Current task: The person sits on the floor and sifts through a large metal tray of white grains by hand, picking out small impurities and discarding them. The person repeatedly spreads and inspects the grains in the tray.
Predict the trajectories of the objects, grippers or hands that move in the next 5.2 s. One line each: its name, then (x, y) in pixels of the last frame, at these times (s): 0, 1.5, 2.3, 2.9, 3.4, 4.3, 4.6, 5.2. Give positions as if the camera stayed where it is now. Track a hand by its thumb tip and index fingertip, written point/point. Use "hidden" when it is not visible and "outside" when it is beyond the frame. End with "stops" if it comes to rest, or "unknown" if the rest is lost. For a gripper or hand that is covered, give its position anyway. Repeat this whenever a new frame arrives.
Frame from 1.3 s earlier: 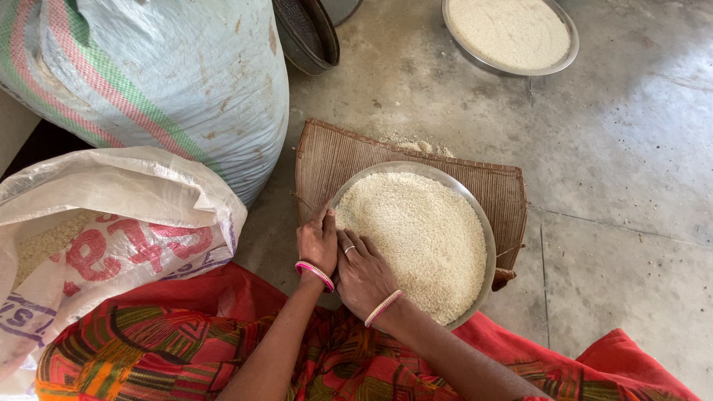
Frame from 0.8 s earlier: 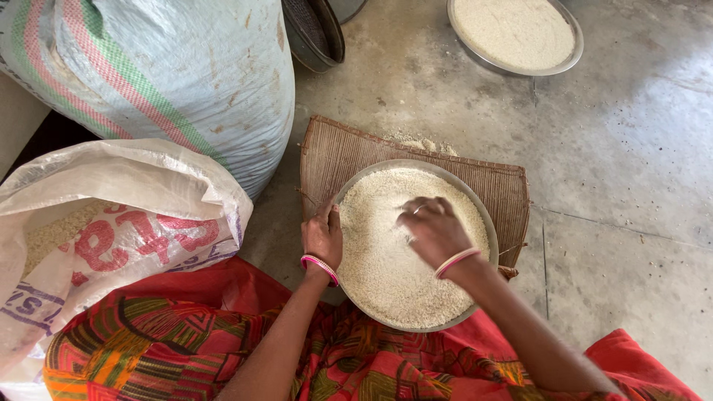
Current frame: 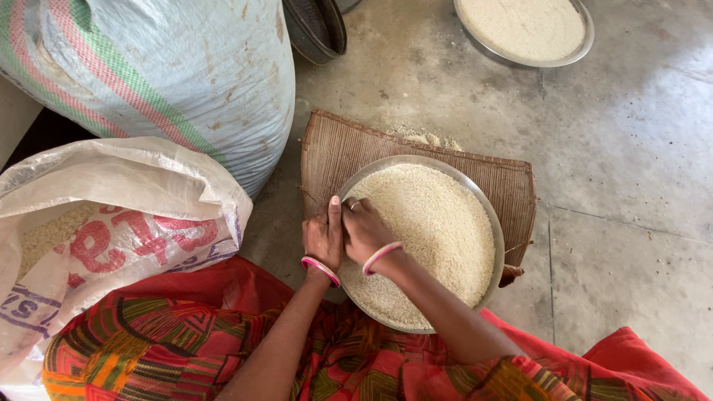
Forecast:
left hand: (334, 197)/(341, 210) (336, 203)/(335, 201) (339, 204)/(339, 191) stops
right hand: (339, 231)/(340, 216) (420, 210)/(416, 210) (441, 217)/(436, 213) (424, 226)/(424, 220) (430, 219)/(431, 217) (445, 206)/(437, 209) (438, 217)/(434, 214) (433, 220)/(421, 222)

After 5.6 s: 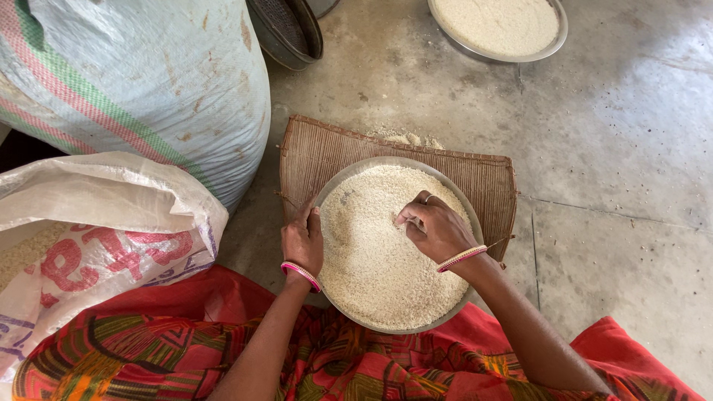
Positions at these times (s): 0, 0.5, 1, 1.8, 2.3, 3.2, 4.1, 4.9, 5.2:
right hand: (407, 228)/(402, 224) (399, 231)/(401, 228) (397, 234)/(400, 231) (398, 240)/(399, 235) (396, 226)/(397, 227) (490, 160)/(491, 166) (427, 223)/(427, 226) (431, 224)/(427, 227) (542, 151)/(522, 148)

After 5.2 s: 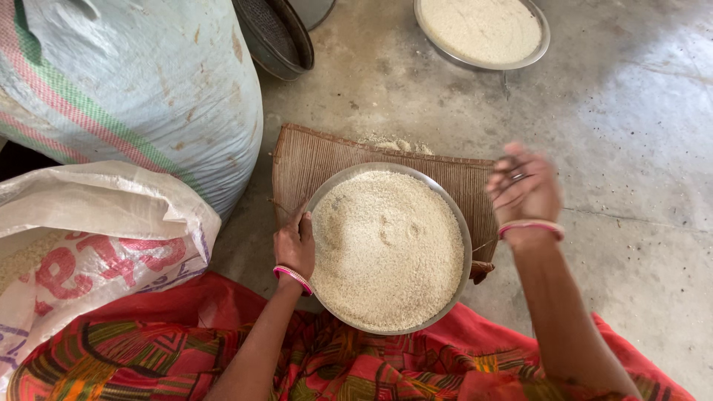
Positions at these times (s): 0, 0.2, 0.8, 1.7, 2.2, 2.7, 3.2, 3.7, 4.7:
right hand: (527, 153)/(508, 151) (409, 214)/(389, 209) (415, 222)/(408, 225) (389, 259)/(389, 255) (416, 217)/(407, 219) (416, 213)/(408, 219) (415, 222)/(404, 221) (416, 206)/(403, 217) (573, 153)/(547, 150)

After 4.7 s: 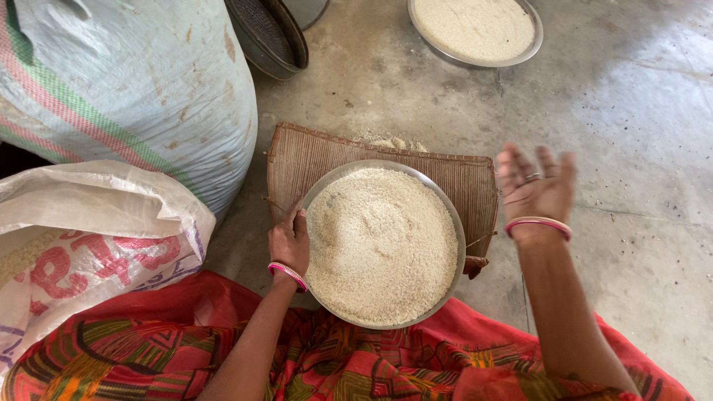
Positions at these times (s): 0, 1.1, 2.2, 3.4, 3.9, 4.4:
right hand: (558, 148)/(533, 146) (393, 291)/(384, 295) (321, 247)/(313, 225) (357, 292)/(348, 284) (402, 206)/(396, 205) (431, 292)/(424, 297)

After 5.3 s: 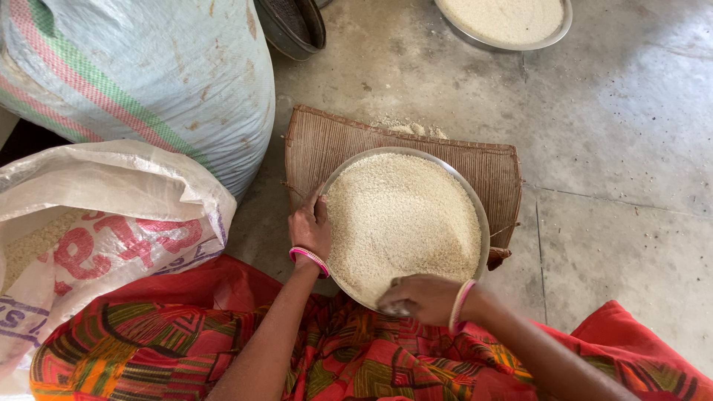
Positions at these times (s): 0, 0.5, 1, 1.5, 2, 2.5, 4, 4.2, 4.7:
right hand: (400, 306)/(380, 309) (439, 209)/(433, 200) (426, 251)/(445, 214) (453, 230)/(463, 217) (438, 266)/(446, 244) (412, 228)/(411, 210) (411, 254)/(380, 246) (438, 233)/(421, 241) (446, 196)/(447, 173)

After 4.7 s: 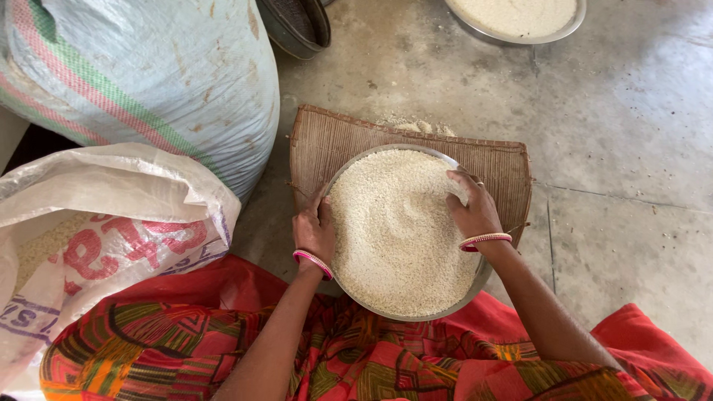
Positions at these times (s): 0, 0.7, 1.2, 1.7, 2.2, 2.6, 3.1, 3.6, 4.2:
right hand: (449, 195)/(451, 172) (403, 223)/(379, 196) (455, 236)/(435, 246) (428, 205)/(419, 207) (418, 231)/(414, 232) (412, 232)/(414, 233) (423, 220)/(412, 223) (426, 217)/(414, 219) (419, 223)/(416, 224)

